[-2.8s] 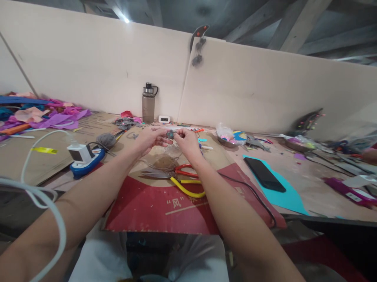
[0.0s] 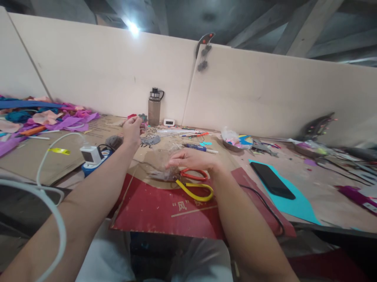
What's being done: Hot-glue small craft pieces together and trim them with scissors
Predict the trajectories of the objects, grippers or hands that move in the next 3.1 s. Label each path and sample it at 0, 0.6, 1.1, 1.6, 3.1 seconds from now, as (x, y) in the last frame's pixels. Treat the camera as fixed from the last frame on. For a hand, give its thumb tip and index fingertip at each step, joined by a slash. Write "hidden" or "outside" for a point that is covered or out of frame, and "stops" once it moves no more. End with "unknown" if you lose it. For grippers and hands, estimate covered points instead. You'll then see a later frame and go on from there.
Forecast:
small grey yarn craft piece: (143, 118) (136, 112) (150, 120) (156, 124) (158, 123)
blue hot glue gun: (193, 146) (192, 149) (197, 128) (182, 123) (177, 127)
left hand: (143, 118)/(142, 119) (138, 113)/(138, 114) (151, 120)/(147, 122) (156, 123)/(155, 126) (159, 124)/(158, 127)
right hand: (172, 160)/(170, 167) (197, 153)/(197, 155) (194, 139)/(193, 134) (179, 136)/(179, 130) (177, 139)/(176, 133)

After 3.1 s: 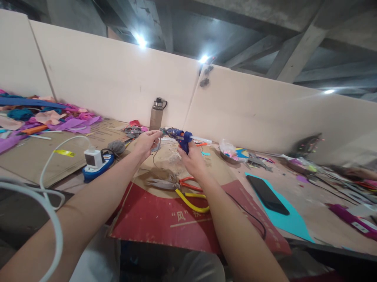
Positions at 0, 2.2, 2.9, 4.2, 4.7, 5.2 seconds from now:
small grey yarn craft piece: (163, 132) (172, 139) (177, 143) (178, 144) (178, 148) (178, 151)
blue hot glue gun: (181, 137) (199, 160) stops
left hand: (164, 132)/(162, 135) (170, 141)/(171, 137) (180, 145)/(178, 143) (179, 144)/(177, 146) (179, 145)/(179, 147) (179, 151)/(177, 151)

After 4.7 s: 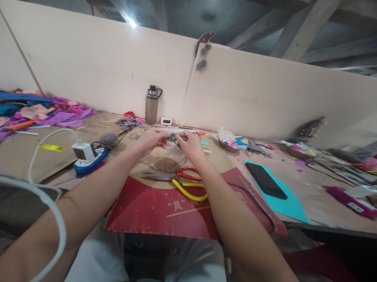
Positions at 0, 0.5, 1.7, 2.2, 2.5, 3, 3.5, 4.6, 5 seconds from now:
small grey yarn craft piece: (173, 138) (172, 141) (134, 112) (144, 117) (157, 124) stops
blue hot glue gun: (194, 150) (194, 150) (194, 150) (194, 150) (186, 148) (190, 125) (177, 127) (174, 128) (174, 127)
left hand: (173, 134)/(174, 137) (173, 141)/(172, 141) (135, 112)/(134, 112) (144, 116)/(144, 117) (156, 123)/(154, 127) stops
right hand: (176, 135)/(177, 140) (174, 139)/(174, 141) (160, 146)/(156, 149) (188, 145)/(192, 151) (187, 151)/(189, 153) (186, 137)/(185, 132) (176, 139)/(174, 132) stops

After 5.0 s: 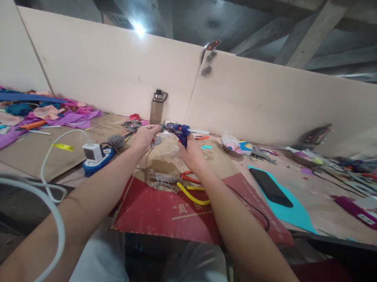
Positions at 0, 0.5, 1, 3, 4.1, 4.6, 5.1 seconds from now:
small grey yarn craft piece: (163, 128) (163, 127) (163, 128) (175, 131) (181, 137) (179, 137) (176, 136)
blue hot glue gun: (181, 131) (181, 131) (181, 132) (202, 151) hidden hidden hidden
left hand: (163, 127)/(161, 129) (163, 127)/(161, 129) (164, 127)/(162, 130) (172, 131)/(171, 131) (183, 139)/(184, 135) (181, 137)/(179, 138) (176, 135)/(176, 139)

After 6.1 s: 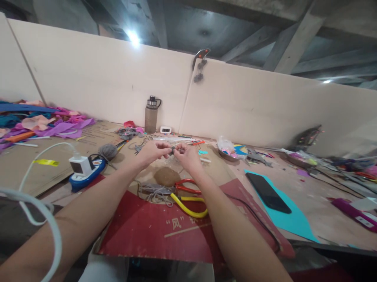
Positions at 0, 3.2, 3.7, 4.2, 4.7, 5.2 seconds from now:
small grey yarn craft piece: (173, 150) (152, 132) (153, 135) (154, 136) stops
blue hot glue gun: hidden (188, 157) (183, 137) (177, 139) stops
left hand: (172, 150)/(173, 151) (152, 131)/(150, 134) (152, 135)/(150, 138) (155, 135)/(153, 139) stops
right hand: (174, 150)/(174, 152) (187, 157)/(192, 160) (180, 149)/(178, 142) (173, 149)/(172, 143) stops

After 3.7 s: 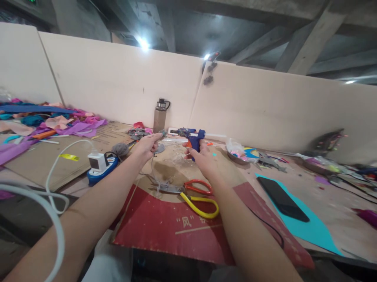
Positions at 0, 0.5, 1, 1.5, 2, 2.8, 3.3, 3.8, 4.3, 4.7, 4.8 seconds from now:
small grey yarn craft piece: (163, 135) (165, 136) (166, 137) (165, 137) (166, 137) (166, 137) (164, 134) (173, 138) (179, 143) (182, 147) (183, 147)
blue hot glue gun: (194, 136) (188, 138) (186, 140) (185, 139) (184, 140) (184, 140) (187, 139) (195, 158) (208, 161) stops
left hand: (163, 134)/(160, 137) (166, 135)/(163, 138) (167, 136)/(165, 139) (166, 135)/(165, 138) (166, 135)/(164, 138) (167, 136)/(165, 139) (164, 134)/(162, 137) (172, 139)/(171, 141) (179, 144)/(178, 144) (185, 148)/(183, 147) (185, 149)/(183, 147)
right hand: (190, 148)/(188, 141) (184, 149)/(183, 143) (183, 149)/(182, 143) (183, 149)/(183, 143) (183, 150)/(182, 143) (182, 150)/(183, 143) (183, 149)/(182, 145) (198, 153)/(199, 155) (181, 148)/(184, 146) (187, 146)/(186, 148) (187, 146)/(186, 149)

